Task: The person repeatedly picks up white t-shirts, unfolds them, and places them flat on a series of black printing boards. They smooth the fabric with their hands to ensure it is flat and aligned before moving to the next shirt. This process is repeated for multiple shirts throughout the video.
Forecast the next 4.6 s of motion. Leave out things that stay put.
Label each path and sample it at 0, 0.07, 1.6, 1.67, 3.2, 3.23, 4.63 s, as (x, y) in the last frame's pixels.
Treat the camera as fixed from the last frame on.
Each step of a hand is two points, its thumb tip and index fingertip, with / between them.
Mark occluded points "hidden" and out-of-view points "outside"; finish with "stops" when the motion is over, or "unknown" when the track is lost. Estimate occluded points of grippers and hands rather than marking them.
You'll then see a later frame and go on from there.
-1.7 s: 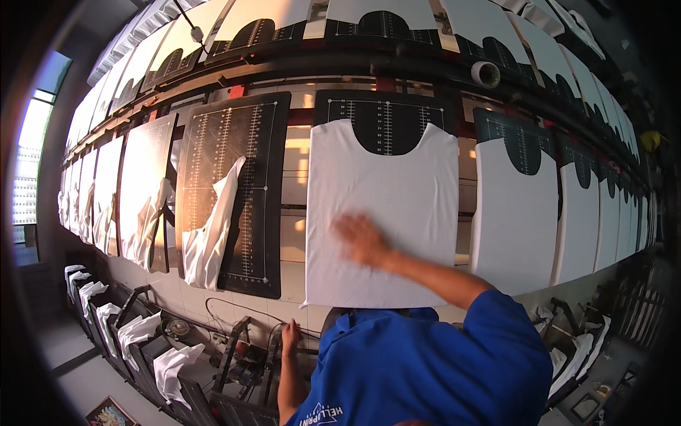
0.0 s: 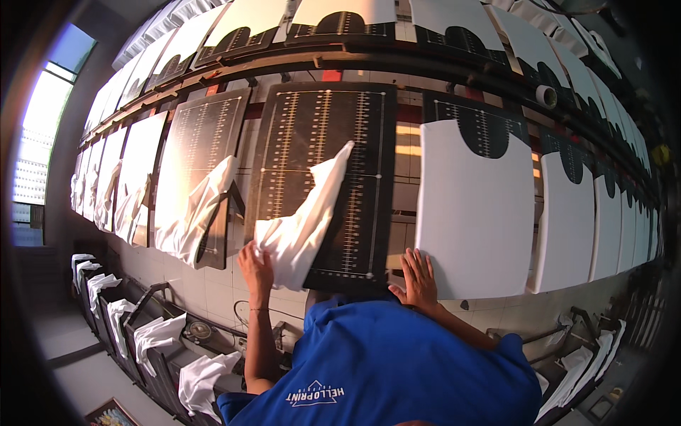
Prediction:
white t-shirt: (303, 227) (304, 226) (304, 215) (312, 187) (319, 230) (320, 229) (316, 221)
left hand: (266, 252)/(256, 245) (270, 251)/(259, 244) (313, 240)/(316, 232) (290, 200)/(294, 200) (242, 289)/(240, 292) (241, 287)/(239, 289) (288, 148)/(287, 144)
right hand: (391, 285)/(402, 258) (367, 279)/(379, 257) (256, 151)/(251, 156) (288, 80)/(282, 88) (399, 313)/(402, 317) (401, 308)/(404, 313) (376, 160)/(380, 152)

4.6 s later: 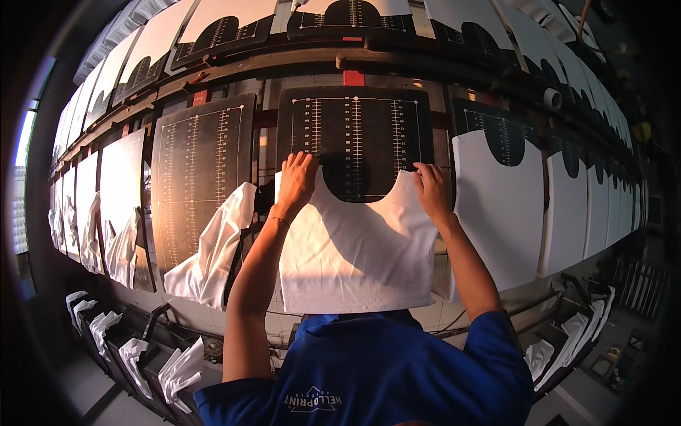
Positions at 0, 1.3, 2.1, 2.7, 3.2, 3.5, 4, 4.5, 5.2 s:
white t-shirt: (358, 245) (355, 223) (357, 221) (357, 222) (358, 218) (355, 221) (358, 218) (352, 221) (365, 217)
white t-shirt: (213, 253) (213, 253) (213, 253) (213, 253) (213, 253) (213, 253) (213, 253) (213, 253) (182, 262)
left hand: (315, 167)/(311, 162) (304, 123)/(298, 121) (267, 249)/(293, 248) (279, 270)/(295, 269) (284, 277)/(298, 272) (269, 289)/(279, 289) (297, 355)/(302, 361) (188, 293)/(176, 283) (119, 234)/(127, 232)
right hand: (413, 176)/(416, 166) (409, 126)/(414, 126) (436, 258)/(425, 258) (400, 256)/(413, 237) (321, 291)/(301, 269) (263, 186)/(260, 154) (400, 133)/(406, 104) (344, 300)/(353, 273) (252, 247)/(252, 240)

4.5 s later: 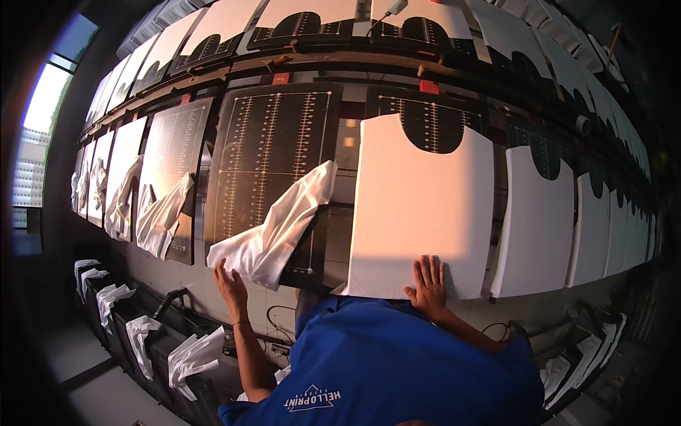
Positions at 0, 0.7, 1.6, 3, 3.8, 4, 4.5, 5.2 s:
white t-shirt: (273, 232) (231, 237) (251, 252) (277, 204) (258, 207) (262, 207) (260, 195) (265, 191)
left hand: (235, 270)/(224, 258) (174, 192)/(183, 192) (199, 275)/(211, 268) (212, 264)/(214, 267) (224, 189)/(226, 180) (243, 137)/(241, 122) (242, 123)/(238, 123) (250, 116)/(248, 112)
right hand: (404, 289)/(417, 262) (337, 220)/(334, 215) (336, 284)/(325, 259) (362, 291)/(365, 287) (327, 186)/(334, 175) (322, 138)/(325, 117) (328, 121)/(332, 121) (327, 115)/(334, 113)

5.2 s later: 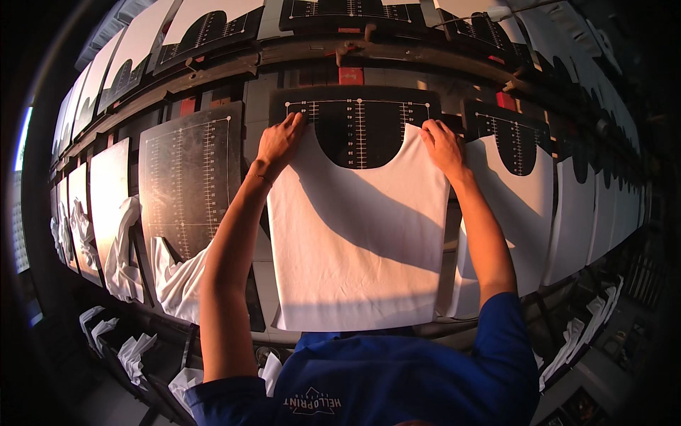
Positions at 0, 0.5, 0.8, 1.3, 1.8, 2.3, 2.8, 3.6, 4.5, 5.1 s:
white t-shirt: (358, 234) (354, 238) (361, 247) (359, 239) (359, 246) (359, 250) (360, 257) (355, 253) (328, 273) (196, 350)
white t-shirt: (181, 282) (181, 282) (181, 282) (181, 282) (181, 282) (181, 282) (181, 282) (181, 282) (181, 282) (199, 281)
left hand: (305, 128)/(297, 121) (266, 210)/(275, 213) (266, 236)/(259, 236) (276, 291)/(285, 291) (288, 295)/(295, 287) (270, 240)/(286, 231) (275, 269)/(295, 263) (307, 345)/(311, 346) (211, 325)/(213, 324) (170, 290)/(188, 286)
right hand: (420, 131)/(425, 129) (445, 217)/(432, 216) (448, 234)/(451, 235) (440, 283)/(424, 281) (427, 302)/(418, 292) (444, 232)/(426, 227) (368, 291)/(359, 266) (256, 217)/(252, 176) (380, 303)/(390, 274) (267, 303)/(277, 292)

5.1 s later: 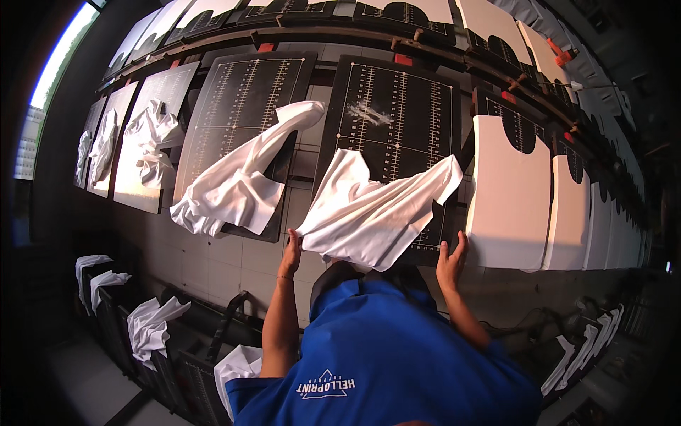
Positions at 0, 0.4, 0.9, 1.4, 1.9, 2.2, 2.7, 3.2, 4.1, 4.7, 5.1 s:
white t-shirt: (375, 213) (364, 220) (391, 91) (434, 119) (387, 181) (376, 198) (391, 183) (384, 186) (387, 175) (379, 188) (378, 186)
white t-shirt: (236, 183) (236, 183) (236, 183) (236, 183) (236, 183) (236, 183) (205, 168) (197, 173) stops
left hand: (284, 232)/(301, 235) (311, 305)/(313, 277) (270, 101)/(269, 92) (264, 166)/(264, 150) (283, 256)/(287, 247) (291, 258)/(284, 248) (261, 130)/(249, 108) (353, 93)/(352, 92) (354, 87)/(352, 85) (299, 175)/(316, 184) (288, 225)/(298, 235)
right hand: (441, 243)/(453, 233) (321, 292)/(317, 287) (515, 35)/(500, 26) (557, 171)/(538, 147) (454, 273)/(449, 266) (436, 290)/(436, 292) (456, 226)/(462, 219) (443, 119)/(445, 108) (446, 108)/(450, 108) (446, 228)/(432, 228) (452, 258)/(439, 251)

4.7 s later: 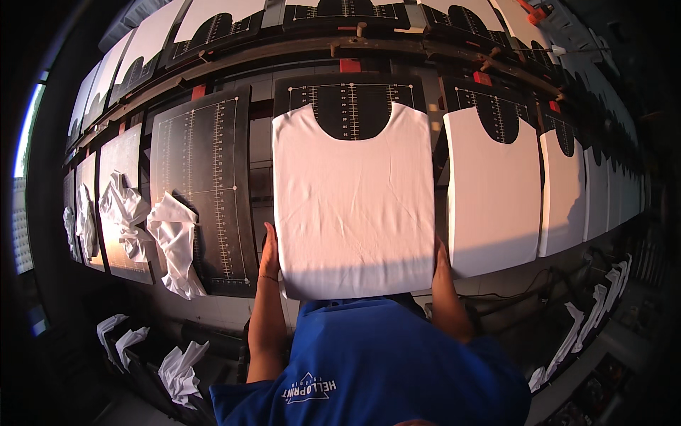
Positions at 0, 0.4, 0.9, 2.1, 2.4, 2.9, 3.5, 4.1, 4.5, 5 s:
white t-shirt: (354, 208) (353, 207) (356, 208) (354, 205) (356, 205) (338, 213) stops
white t-shirt: (174, 242) (174, 242) (174, 242) (174, 242) (174, 242) (180, 243) (171, 268) (163, 232) (209, 207) (219, 231)
left hand: (268, 223)/(289, 222) (272, 270)/(284, 275) (275, 267)/(289, 261) (313, 340)/(319, 343) (286, 345)/(290, 351) (191, 292)/(177, 285) (151, 277)/(152, 274) (106, 270)/(109, 266) (162, 259)/(168, 258) (178, 293)/(181, 294)
right hand: (432, 233)/(418, 233) (443, 263)/(429, 257) (436, 264)/(441, 254) (343, 321)/(317, 304) (397, 130)/(400, 102) (324, 285)/(329, 257) (162, 266)/(161, 261) (84, 115)/(92, 80) (284, 253)/(292, 247) (301, 310)/(306, 315)

